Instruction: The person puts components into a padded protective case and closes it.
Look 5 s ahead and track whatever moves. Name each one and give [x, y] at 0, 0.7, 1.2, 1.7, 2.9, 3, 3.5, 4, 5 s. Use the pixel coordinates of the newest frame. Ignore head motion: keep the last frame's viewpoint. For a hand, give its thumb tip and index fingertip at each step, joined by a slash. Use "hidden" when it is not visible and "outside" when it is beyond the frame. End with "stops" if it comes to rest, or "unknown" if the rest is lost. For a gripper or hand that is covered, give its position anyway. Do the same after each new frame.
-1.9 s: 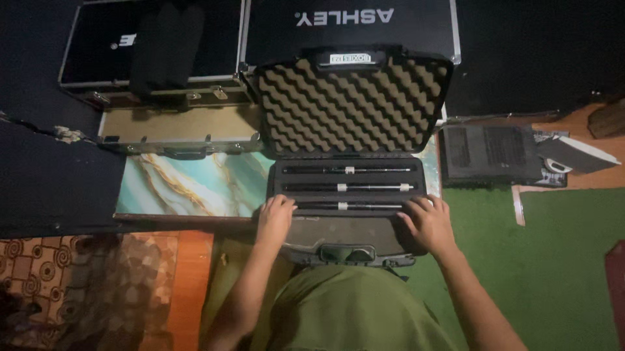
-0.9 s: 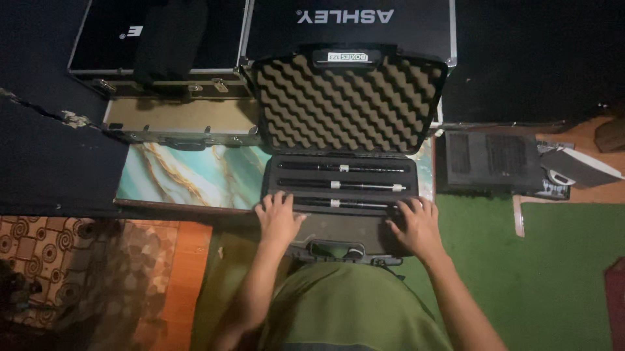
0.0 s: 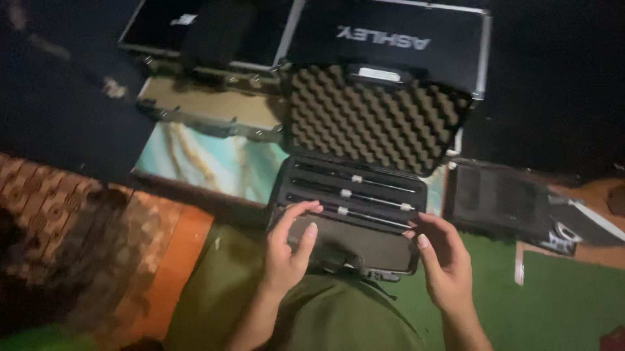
black foam microphone windscreen: [230, 35] [230, 35] [230, 35] [230, 35] [230, 35] [230, 35] [226, 55] [224, 47] [173, 135]
left hand: [313, 224]/[313, 204] [114, 301]/[113, 279] [73, 301]/[75, 280] [80, 237]/[80, 220] [179, 92]/[180, 82] [193, 85]/[195, 75] [210, 80]/[213, 70] [207, 78]/[209, 67] [142, 119]/[154, 109]
right hand: [421, 239]/[422, 217] [243, 237]/[237, 212] [182, 234]/[180, 210] [187, 185]/[188, 162] [211, 101]/[223, 88] [215, 91]/[227, 80] [220, 81]/[234, 73] [219, 79]/[231, 69] [204, 175]/[216, 170]

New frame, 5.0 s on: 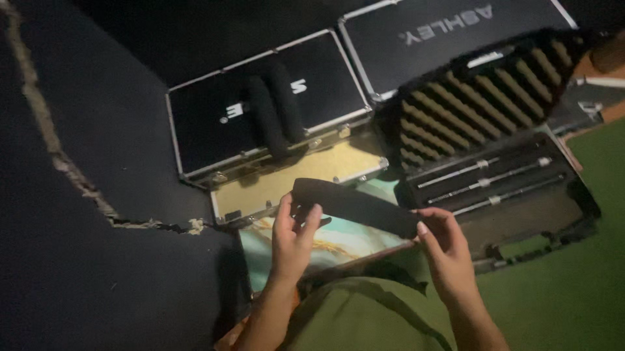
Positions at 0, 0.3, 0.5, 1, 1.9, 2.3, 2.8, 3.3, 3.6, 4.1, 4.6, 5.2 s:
black foam microphone windscreen: [356, 207] [404, 225] [462, 251] [609, 290] [579, 234] [523, 223] [492, 218] [492, 212] [482, 214] [481, 213] [486, 213] [495, 212]
left hand: [317, 211]/[310, 193] [347, 218]/[337, 203] [401, 243]/[397, 211] [536, 288]/[533, 262] [527, 235]/[522, 217] [491, 231]/[481, 218] [466, 231]/[464, 224] [460, 233]/[470, 211] [463, 232]/[462, 211] [479, 219]/[471, 212] [478, 220]/[469, 214] [472, 229]/[478, 208]
right hand: [420, 226]/[420, 215] [458, 251]/[466, 229] [512, 277]/[521, 254] outside [624, 257]/outside [556, 226]/[551, 213] [518, 209]/[519, 199] [519, 219]/[504, 203] [512, 221]/[497, 208] [498, 224]/[483, 209] [516, 218]/[504, 209] [532, 219]/[516, 201]

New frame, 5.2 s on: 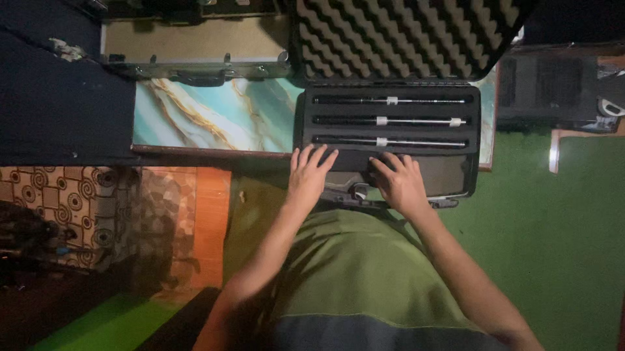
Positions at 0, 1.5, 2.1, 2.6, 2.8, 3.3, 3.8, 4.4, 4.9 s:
left hand: [320, 168]/[335, 151] [80, 255]/[66, 217] [40, 209]/[30, 179] [65, 126]/[58, 98] [87, 97]/[76, 69] [107, 39]/[102, 13] outside outside [131, 3]/outside
right hand: [379, 181]/[373, 158] [238, 170]/[231, 141] [175, 167]/[173, 138] [185, 105]/[188, 75] [197, 86]/[199, 57] [192, 55]/[198, 28] outside outside [151, 16]/outside

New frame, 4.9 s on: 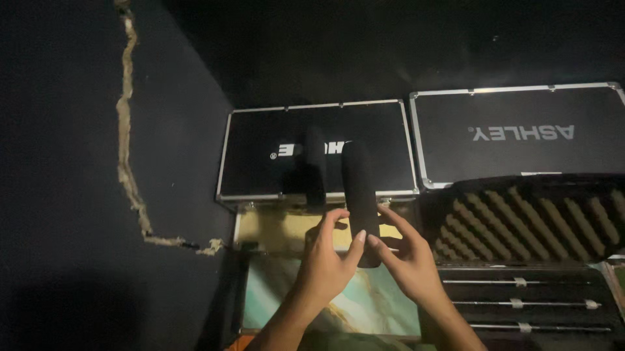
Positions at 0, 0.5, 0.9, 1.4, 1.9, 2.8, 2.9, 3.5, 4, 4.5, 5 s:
black foam microphone windscreen: [361, 203] [379, 254] [386, 304] [397, 308] outside outside outside outside outside outside outside
left hand: [362, 236]/[345, 213] [383, 294]/[365, 266] [363, 302]/[322, 260] [342, 322]/[331, 294] [321, 350]/[323, 321] outside outside outside outside outside outside
right hand: [372, 241]/[378, 206] [395, 297]/[398, 254] [440, 322]/[415, 295] [460, 328]/[461, 288] outside outside outside outside outside outside outside

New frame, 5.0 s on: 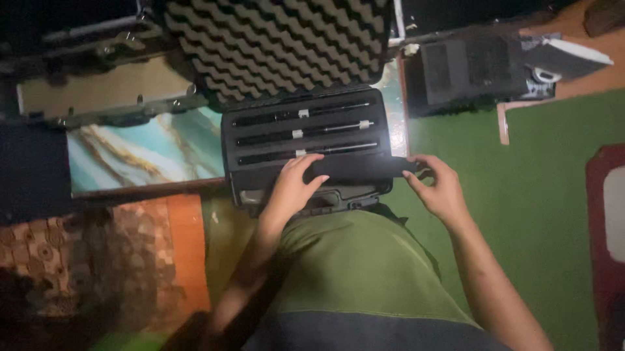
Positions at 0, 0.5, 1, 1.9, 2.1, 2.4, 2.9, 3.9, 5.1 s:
black foam microphone windscreen: [361, 169] [353, 167] [347, 169] [351, 171] [351, 171] [348, 171] [346, 173] [351, 173] [351, 173]
left hand: [326, 177]/[322, 155] [321, 180]/[322, 163] [318, 178]/[318, 169] [337, 178]/[342, 167] [334, 177]/[337, 168] [324, 178]/[327, 171] [319, 182]/[318, 175] [289, 158]/[285, 138] [206, 271]/[179, 207]
right hand: [406, 176]/[412, 160] [392, 169]/[394, 156] [389, 171]/[385, 160] [369, 179]/[359, 167] [370, 181]/[358, 163] [371, 182]/[357, 166] [370, 191]/[363, 168] [384, 158]/[387, 134] [382, 169]/[374, 121]

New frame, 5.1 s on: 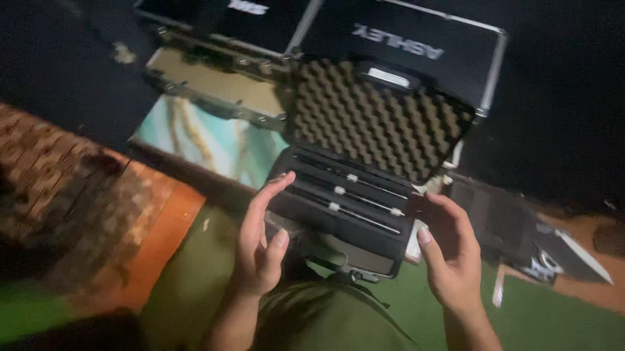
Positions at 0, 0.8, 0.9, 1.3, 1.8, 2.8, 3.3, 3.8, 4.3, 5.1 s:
left hand: [284, 230]/[281, 180] [44, 297]/[25, 269] [23, 301]/[3, 275] outside [10, 210]/[3, 199] [101, 80]/[107, 65] [129, 67]/[140, 55] [181, 47]/[184, 36] [201, 42]/[204, 28] [186, 46]/[185, 27]
right hand: [420, 230]/[429, 196] [171, 218]/[164, 187] [147, 219]/[140, 187] [100, 210]/[89, 184] [102, 157]/[88, 130] [152, 94]/[165, 73] [157, 88]/[176, 70] [198, 56]/[214, 42] [207, 46]/[217, 28] [190, 49]/[204, 36]

